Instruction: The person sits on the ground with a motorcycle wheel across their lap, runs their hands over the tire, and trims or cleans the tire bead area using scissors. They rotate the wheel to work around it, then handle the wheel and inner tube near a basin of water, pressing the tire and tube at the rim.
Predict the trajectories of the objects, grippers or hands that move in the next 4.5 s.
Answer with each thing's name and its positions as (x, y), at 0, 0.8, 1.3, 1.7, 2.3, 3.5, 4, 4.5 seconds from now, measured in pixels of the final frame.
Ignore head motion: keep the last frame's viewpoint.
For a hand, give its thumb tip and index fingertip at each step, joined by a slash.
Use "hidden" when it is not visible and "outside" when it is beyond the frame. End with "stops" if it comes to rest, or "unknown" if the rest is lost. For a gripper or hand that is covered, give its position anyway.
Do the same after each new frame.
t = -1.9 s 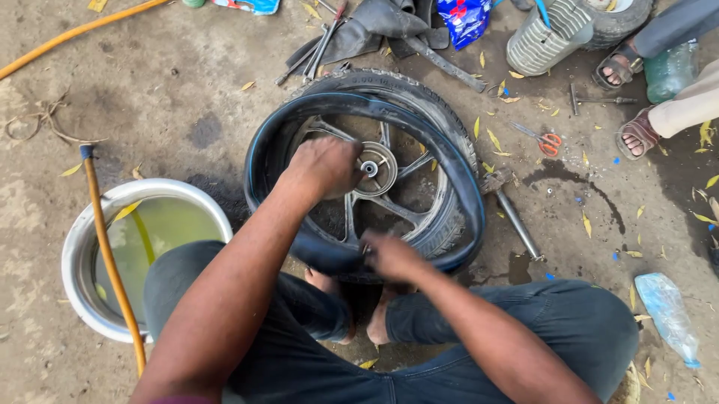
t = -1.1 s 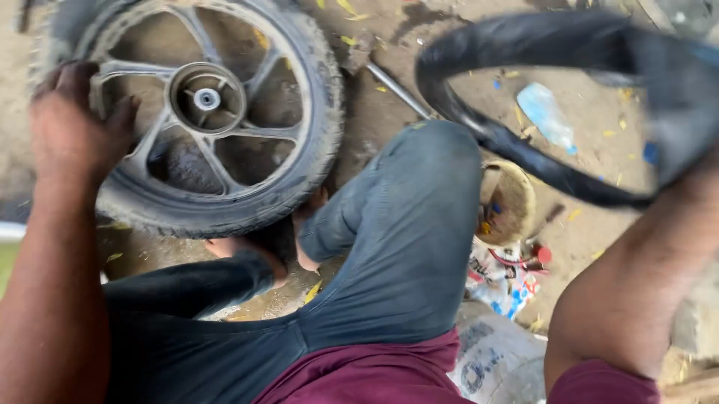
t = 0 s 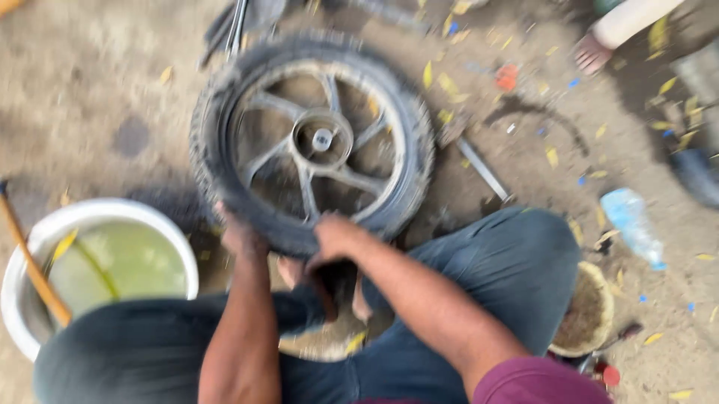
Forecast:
motorcycle wheel with black tire: (315, 141) (335, 124) (416, 127) (439, 161) (430, 171) (402, 177) (319, 75) (324, 38)
orange-handled scissors: (498, 75) (498, 75) (498, 75) (498, 75) (498, 75) (498, 75) (498, 75) (488, 100)
left hand: (216, 198)/(244, 224) (266, 89)/(260, 54) (367, 172)/(378, 164) (398, 187)/(409, 177) (378, 215)/(401, 196) (404, 241)/(371, 106) (244, 41)/(225, 49) (291, 66)/(235, 19)
right hand: (311, 273)/(324, 238) (376, 132)/(331, 135) (484, 130)/(429, 107) (552, 138)/(504, 101) (505, 181)/(459, 142) (614, 240)/(588, 246) (477, 116)/(484, 109) (478, 118)/(495, 105)

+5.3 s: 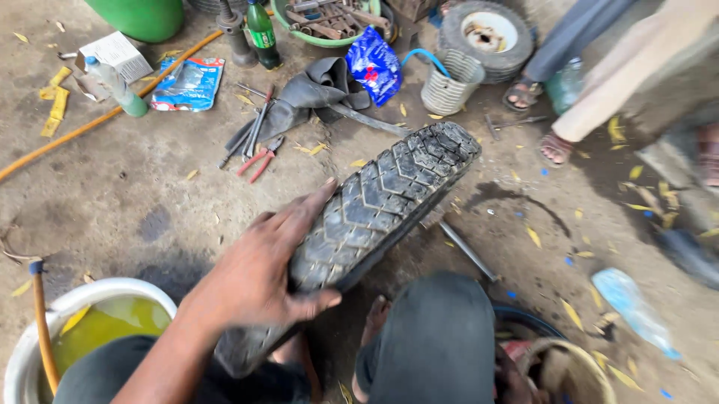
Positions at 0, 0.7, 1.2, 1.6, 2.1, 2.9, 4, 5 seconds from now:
motorcycle wheel with black tire: (354, 230) (321, 267) (300, 253) (295, 263) (296, 266) (295, 253) (311, 250) (372, 253)
orange-handled scissors: (493, 214) (549, 284) (404, 277) (383, 271) (386, 243) (372, 236) (464, 216) (569, 214)
left hand: (333, 304)/(324, 180) (314, 320)/(280, 229) (303, 306)/(263, 220) (305, 313)/(268, 231) (314, 312)/(275, 228) (304, 302)/(268, 214) (211, 232)/(284, 222) (311, 330)/(312, 237)
right hand: (503, 341)/(493, 335) (562, 304)/(559, 291) (378, 275)/(386, 260) (355, 266)/(363, 262) (356, 240)/(365, 232) (347, 233)/(354, 224) (447, 193)/(454, 184) (557, 183)/(561, 179)

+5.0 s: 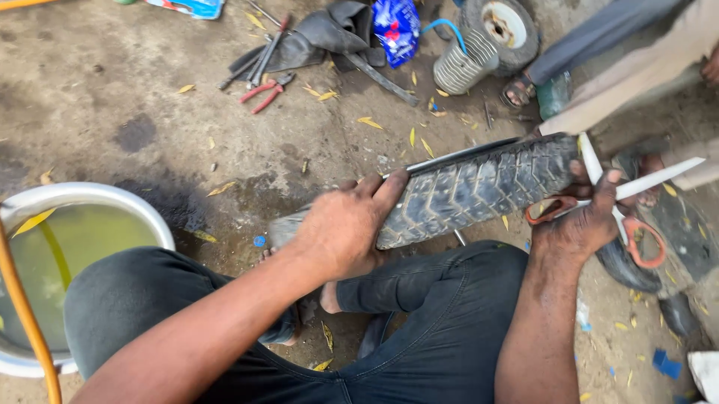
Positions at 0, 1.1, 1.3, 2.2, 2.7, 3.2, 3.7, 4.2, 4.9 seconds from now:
motorcycle wheel with black tire: (433, 202) (393, 211) (392, 215) (423, 205) (421, 199) (444, 182) (445, 192) (460, 187) (463, 179)
orange-handled scissors: (609, 196) (527, 186) (541, 194) (562, 217) (564, 188) (605, 169) (625, 181) (635, 175) (652, 160)
left hand: (373, 263)/(391, 175) (379, 263)/(397, 162) (389, 266)/(403, 169) (439, 250)/(434, 160) (440, 240)/(439, 148) (356, 230)/(345, 160) (426, 245)/(428, 153) (420, 246)/(426, 157) (380, 235)/(362, 160)
right hand: (611, 168)/(606, 167) (488, 187)/(498, 183) (510, 187)/(516, 188) (522, 194)/(530, 194) (530, 175)/(535, 172) (586, 145)/(585, 148) (622, 159)/(618, 160) (632, 150)/(625, 154) (661, 135)/(629, 138)

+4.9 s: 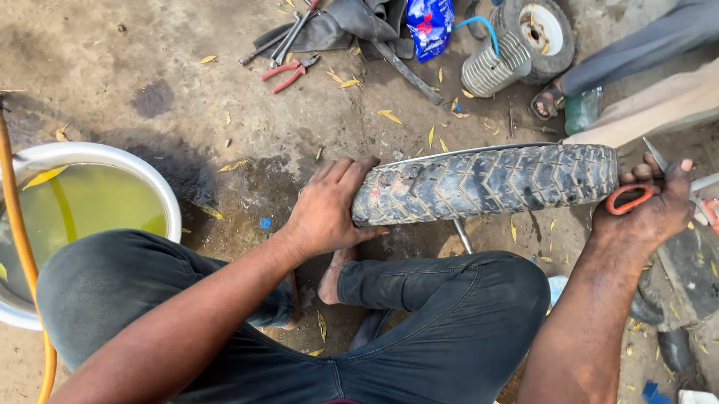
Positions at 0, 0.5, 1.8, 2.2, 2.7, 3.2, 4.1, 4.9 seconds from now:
motorcycle wheel with black tire: (477, 185) (442, 184) (440, 205) (436, 199) (431, 194) (433, 187) (462, 171) (468, 186)
orange-handled scissors: (680, 189) (690, 202) (665, 204) (665, 198) (540, 181) (654, 174) (655, 186) (643, 208)
left hand: (384, 232)/(375, 152) (427, 229)/(420, 135) (422, 254)/(416, 171) (428, 252)/(423, 164) (434, 247)/(429, 160) (430, 237)/(419, 154) (365, 232)/(357, 160) (397, 239)/(400, 161)
right hand: (694, 164)/(658, 163) (667, 183)/(673, 175) (634, 181)/(668, 167) (638, 172)/(662, 166) (491, 181)/(499, 169) (588, 166)/(608, 165) (625, 164)/(627, 168) (600, 187)/(605, 190)

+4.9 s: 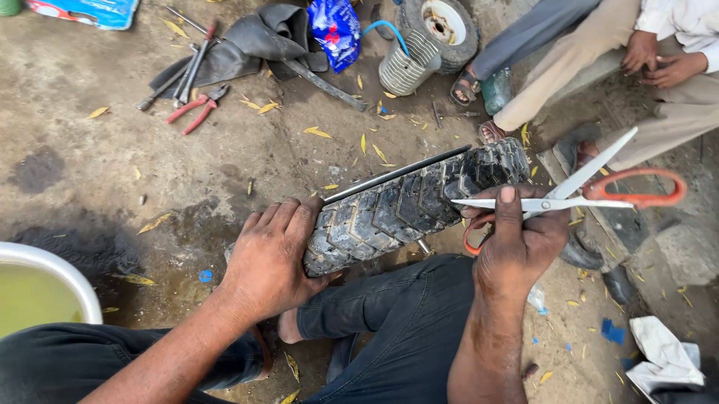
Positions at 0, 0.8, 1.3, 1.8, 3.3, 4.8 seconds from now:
motorcycle wheel with black tire: (388, 211) (378, 213) (399, 204) (404, 204) (379, 212) (354, 228)
orange-handled scissors: (547, 203) (537, 204) (544, 202) (560, 202) (571, 130) (457, 221)
left hand: (332, 278)/(315, 199) (328, 276)/(311, 193) (319, 277)/(299, 191) (313, 268)/(299, 197) (294, 284)/(292, 200) (349, 281)/(325, 192)
right hand: (507, 189)/(512, 190) (503, 204)/(513, 206) (511, 191)/(515, 192) (526, 188)/(551, 163) (538, 117)/(546, 119) (412, 212)/(422, 212)

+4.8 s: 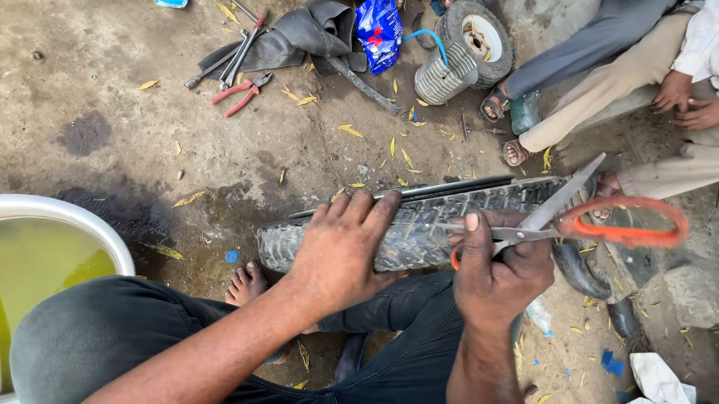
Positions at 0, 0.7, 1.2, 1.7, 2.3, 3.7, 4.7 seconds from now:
motorcycle wheel with black tire: (410, 228) (402, 230) (397, 227) (407, 218) (426, 210) (429, 192) (405, 220)
orange-handled scissors: (522, 233) (525, 202) (518, 216) (545, 194) (555, 178) (633, 170) (553, 134)
left hand: (397, 279)/(387, 190) (394, 273)/(390, 186) (408, 269)/(396, 184) (408, 261)/(394, 172) (337, 249)/(330, 177) (384, 241)/(382, 161) (345, 285)/(344, 185)
right hand: (476, 219)/(486, 220) (479, 195)/(485, 193) (479, 201)/(485, 206) (503, 188)/(513, 189) (517, 166)/(524, 168) (613, 146)/(600, 154) (522, 145)/(509, 146)

